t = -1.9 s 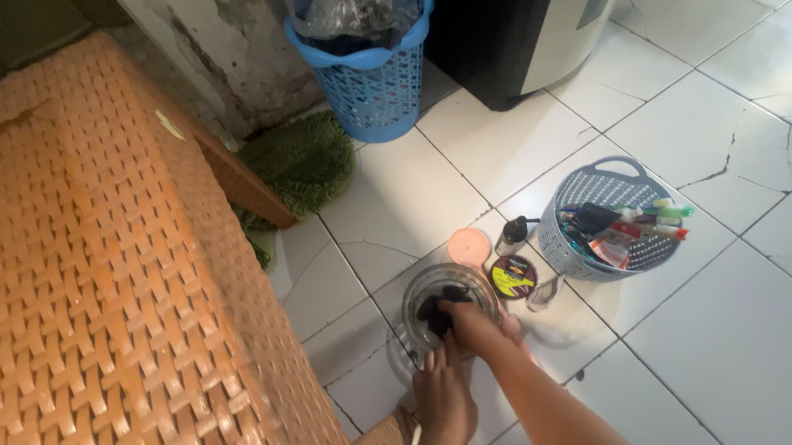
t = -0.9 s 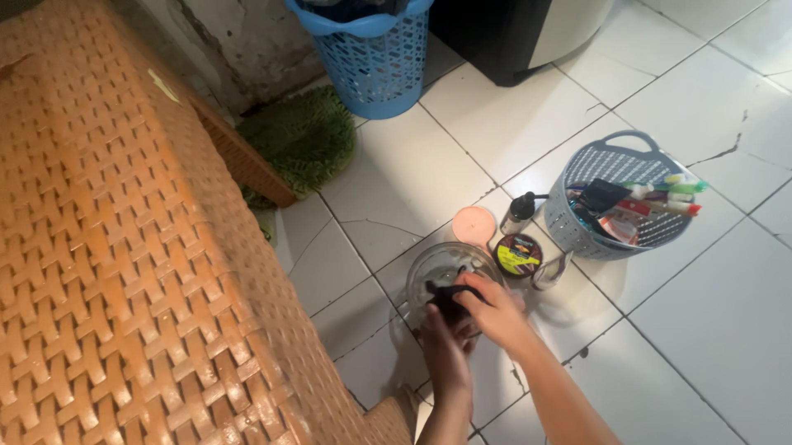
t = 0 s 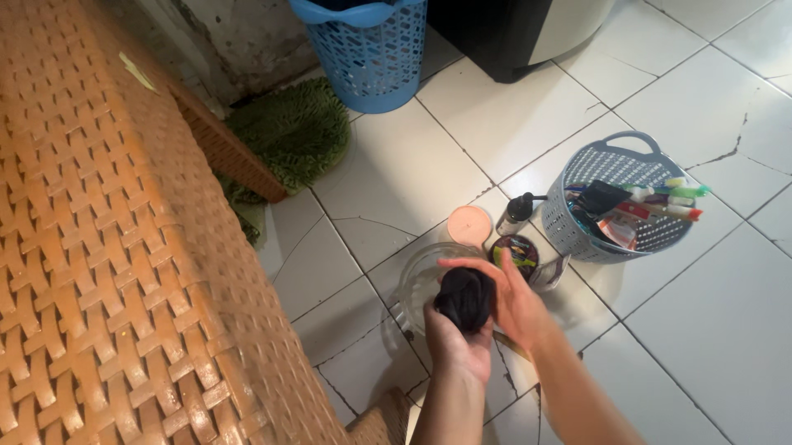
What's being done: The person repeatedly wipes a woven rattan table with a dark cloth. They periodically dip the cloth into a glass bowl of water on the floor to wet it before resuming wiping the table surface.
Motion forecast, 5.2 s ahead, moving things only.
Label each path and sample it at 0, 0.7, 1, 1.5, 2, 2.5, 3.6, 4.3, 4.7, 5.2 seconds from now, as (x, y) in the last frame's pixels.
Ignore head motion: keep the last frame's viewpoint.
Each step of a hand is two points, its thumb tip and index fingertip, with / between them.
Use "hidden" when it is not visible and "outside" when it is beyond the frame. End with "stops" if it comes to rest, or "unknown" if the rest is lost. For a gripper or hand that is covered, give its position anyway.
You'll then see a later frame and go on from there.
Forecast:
dark cloth: (464, 299) (436, 285) (447, 287) (465, 274) (541, 282) hidden outside (111, 55) outside outside
left hand: (431, 298)/(454, 282) (424, 287)/(447, 306) (434, 289)/(451, 311) (459, 273)/(439, 255) (668, 339)/(625, 272) unknown
right hand: (500, 258)/(454, 272) (428, 276)/(430, 277) (445, 273)/(447, 281) (476, 282)/(469, 267) (581, 339)/(543, 233) unknown

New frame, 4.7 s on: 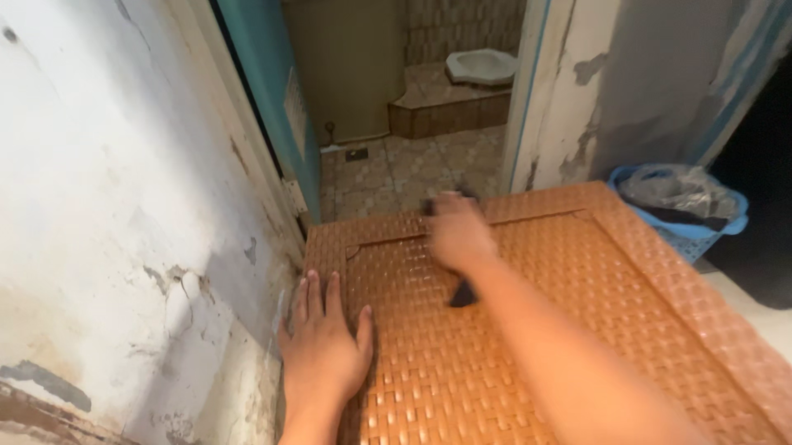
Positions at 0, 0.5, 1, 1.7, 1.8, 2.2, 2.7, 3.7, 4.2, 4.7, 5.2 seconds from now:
dark cloth: (458, 235) (476, 235) (448, 238) (565, 212) (542, 214) (428, 255) (529, 209) (565, 216) (391, 242) (559, 206) (416, 257)
left hand: (362, 311)/(329, 273) (362, 308)/(328, 273) (355, 295)/(327, 280) (355, 284)/(334, 256) (354, 284)/(331, 257) (339, 276)/(311, 242) (344, 275)/(316, 244) (358, 265)/(309, 239) (360, 267)/(311, 241) (358, 265)/(310, 236) (348, 266)/(314, 238)
right hand: (437, 234)/(437, 218) (461, 216)/(457, 211) (427, 270)/(434, 238) (562, 215)/(579, 195) (519, 220)/(540, 195) (339, 258)/(363, 217) (530, 219)/(534, 199) (540, 209)/(554, 184) (380, 256)/(375, 224) (566, 201)/(574, 193) (350, 274)/(334, 250)

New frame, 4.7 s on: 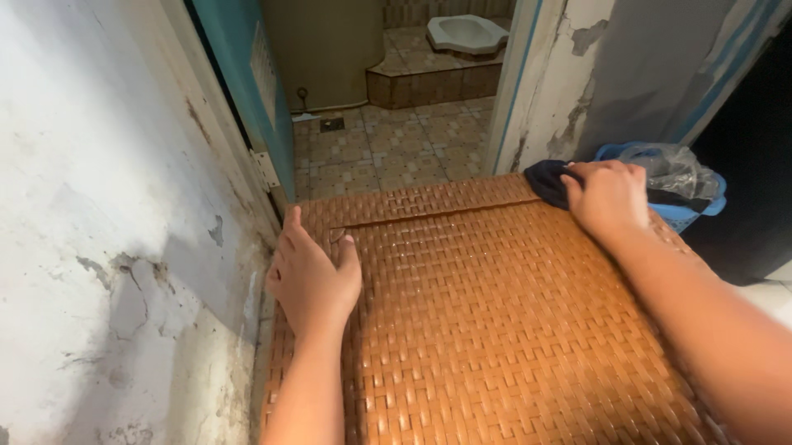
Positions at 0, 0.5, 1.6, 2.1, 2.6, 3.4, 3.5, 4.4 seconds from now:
dark cloth: (554, 183) (406, 233) (415, 231) (514, 188) (385, 212) (378, 148) (367, 157) (529, 168)
left hand: (344, 240)/(290, 207) (332, 241)/(295, 210) (344, 240)/(302, 213) (343, 237)/(308, 213) (345, 240)/(310, 217) (344, 239)/(310, 222) (341, 241)/(308, 227) (329, 244)/(314, 220)
right hand: (562, 178)/(570, 170) (334, 250)/(317, 224) (347, 245)/(332, 219) (526, 190)/(532, 165) (380, 234)/(366, 206) (403, 92)/(411, 78) (396, 106)/(393, 85) (519, 176)/(533, 167)

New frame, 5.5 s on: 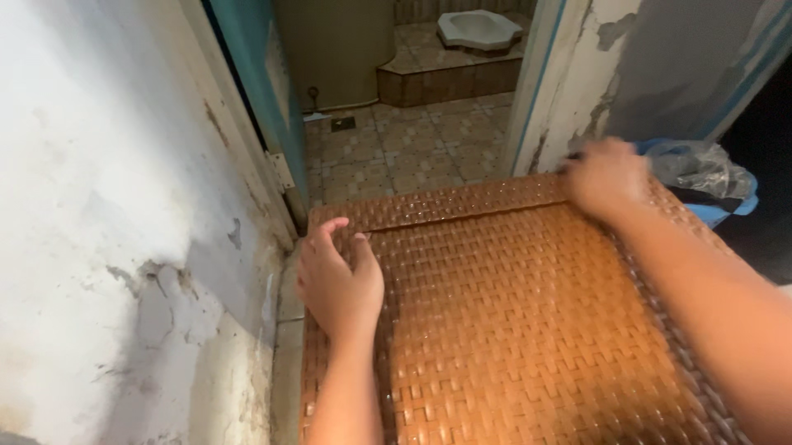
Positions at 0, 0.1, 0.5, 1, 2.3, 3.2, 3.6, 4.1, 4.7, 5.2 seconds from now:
dark cloth: (582, 158) (611, 165) (432, 203) (480, 179) (597, 175) (485, 200) (518, 192) (387, 210) (407, 200) (424, 192)
right hand: (570, 173)/(588, 168) (607, 166)/(629, 156) (423, 202)/(436, 187) (471, 180)/(475, 178) (583, 186)/(617, 168) (492, 182)/(500, 180) (520, 186)/(537, 176) (387, 224)/(397, 207) (428, 199)/(441, 192) (429, 192)/(433, 190)

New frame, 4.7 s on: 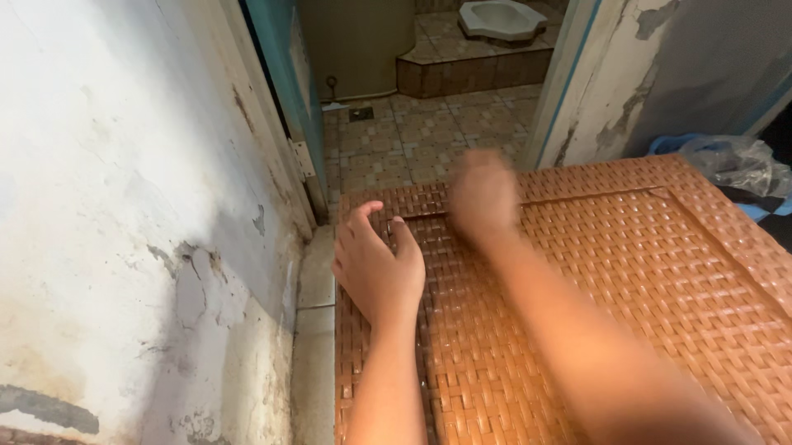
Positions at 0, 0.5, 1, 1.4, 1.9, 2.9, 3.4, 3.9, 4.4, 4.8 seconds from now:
dark cloth: (445, 184) (462, 176) (435, 184) (414, 191) hidden hidden (400, 201) (542, 171) (429, 193) (634, 173)
left hand: (396, 221)/(376, 209) (396, 219)/(373, 206) (399, 216)/(376, 204) (398, 217)/(377, 206) (399, 217)/(379, 206) (394, 218)/(384, 207) (389, 214)/(376, 207) (409, 221)/(391, 209) (427, 233)/(397, 206) (440, 244)/(412, 214)
right hand: (463, 183)/(476, 177) (468, 176)/(472, 174) (412, 194)/(421, 190) (413, 201)/(410, 177) (453, 174)/(469, 167) (477, 182)/(479, 156) (416, 212)/(399, 188) (515, 183)/(522, 175) (434, 202)/(426, 180) (639, 164)/(636, 148)

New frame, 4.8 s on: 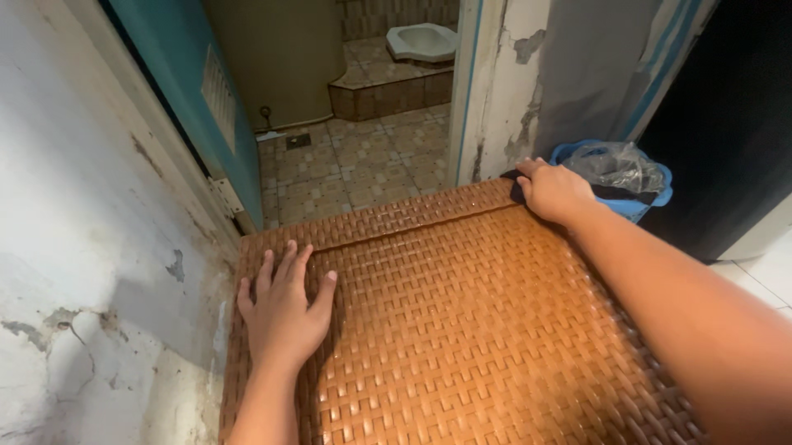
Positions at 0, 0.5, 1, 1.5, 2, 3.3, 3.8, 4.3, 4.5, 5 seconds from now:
dark cloth: (517, 187) (399, 213) (395, 209) (479, 179) (272, 230) (253, 234) (416, 196) (452, 185) (376, 201) (448, 254)
left hand: (331, 275)/(306, 248) (315, 266)/(283, 239) (308, 259)/(281, 238) (309, 270)/(294, 254) (288, 280)/(256, 252) (233, 249)/(198, 237) (290, 267)/(276, 252) (297, 268)/(276, 250) (301, 266)/(280, 248) (300, 263)/(285, 248)
right hand: (519, 179)/(517, 164) (358, 236)/(356, 224) (403, 222)/(390, 195) (462, 191)/(472, 192) (282, 251)/(275, 228) (253, 251)/(249, 229) (438, 212)/(424, 192) (432, 197)/(441, 189) (361, 220)/(362, 200) (452, 220)/(444, 221)

